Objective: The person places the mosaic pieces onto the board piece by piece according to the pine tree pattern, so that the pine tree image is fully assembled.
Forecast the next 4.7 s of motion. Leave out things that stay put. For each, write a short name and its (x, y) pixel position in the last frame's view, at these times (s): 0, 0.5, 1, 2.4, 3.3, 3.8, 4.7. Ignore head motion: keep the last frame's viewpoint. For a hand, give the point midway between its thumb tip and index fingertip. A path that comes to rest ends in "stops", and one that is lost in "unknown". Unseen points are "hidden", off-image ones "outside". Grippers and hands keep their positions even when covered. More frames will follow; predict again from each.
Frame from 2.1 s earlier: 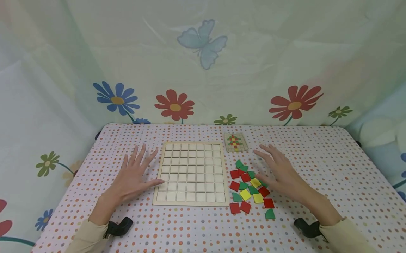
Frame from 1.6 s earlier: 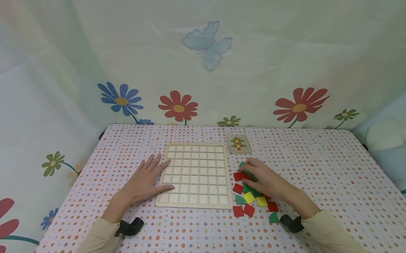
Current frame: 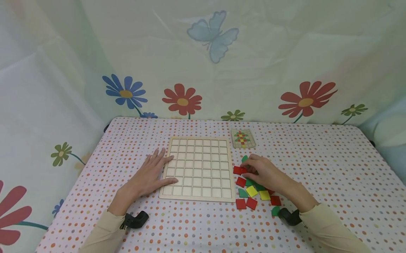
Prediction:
red triangle tile: (244, 170) (245, 170) (246, 169) (200, 143) stops
right hand: (251, 173) (252, 172) (253, 172) (208, 142) (206, 142) (206, 142) (212, 142)

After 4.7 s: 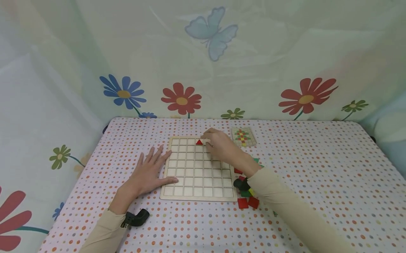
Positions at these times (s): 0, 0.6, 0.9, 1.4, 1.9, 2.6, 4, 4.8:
green quarter-circle tile: (246, 158) (246, 158) (247, 158) (247, 156) (247, 157) (247, 156) (191, 148) (191, 150)
right hand: (212, 141) (254, 155) (253, 161) (253, 159) (255, 159) (254, 159) (199, 147) (198, 148)

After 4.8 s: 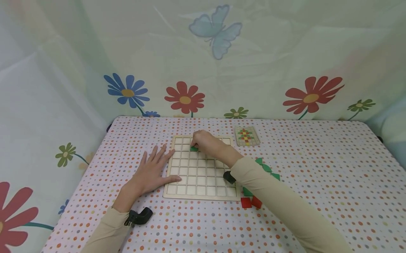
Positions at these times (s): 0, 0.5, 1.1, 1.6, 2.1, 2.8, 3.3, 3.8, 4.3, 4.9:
red square tile: (242, 169) (242, 169) (242, 169) (242, 169) (242, 168) (242, 167) (243, 167) (230, 157) (205, 145) (202, 147)
right hand: (201, 147) (201, 147) (207, 150) (256, 165) (249, 170) (248, 169) (250, 169) (238, 159) (213, 147) (209, 147)

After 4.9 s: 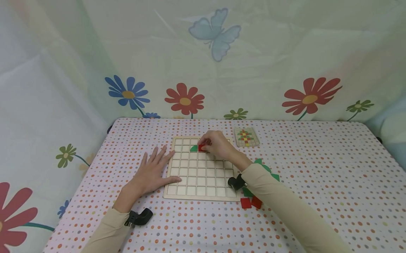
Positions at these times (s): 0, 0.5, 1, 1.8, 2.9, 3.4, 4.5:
right hand: (209, 147) (209, 146) (209, 147) (209, 148) (266, 167) (264, 164) (265, 164)

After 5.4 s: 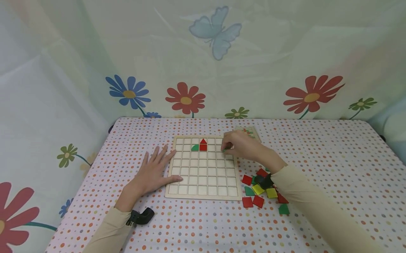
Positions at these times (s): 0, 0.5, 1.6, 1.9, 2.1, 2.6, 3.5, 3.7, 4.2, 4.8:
green quarter-circle tile: (226, 150) (212, 146) stops
right hand: (232, 153) (219, 146) (217, 146) (217, 145) (217, 145) (217, 146) (241, 160) (260, 168) (276, 168) (275, 167)

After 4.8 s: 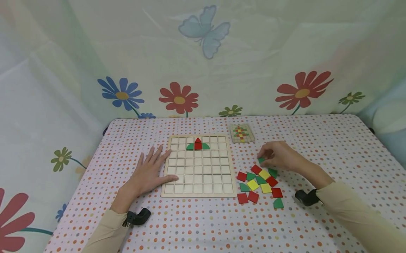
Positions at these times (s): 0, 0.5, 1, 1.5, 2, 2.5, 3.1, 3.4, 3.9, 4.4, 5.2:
green quarter-circle tile: (261, 161) (261, 161) (219, 148) (183, 153) stops
right hand: (269, 163) (269, 162) (227, 149) (192, 152) (189, 153) (188, 153) (188, 154) (194, 157) (229, 178) (246, 178) (245, 178)

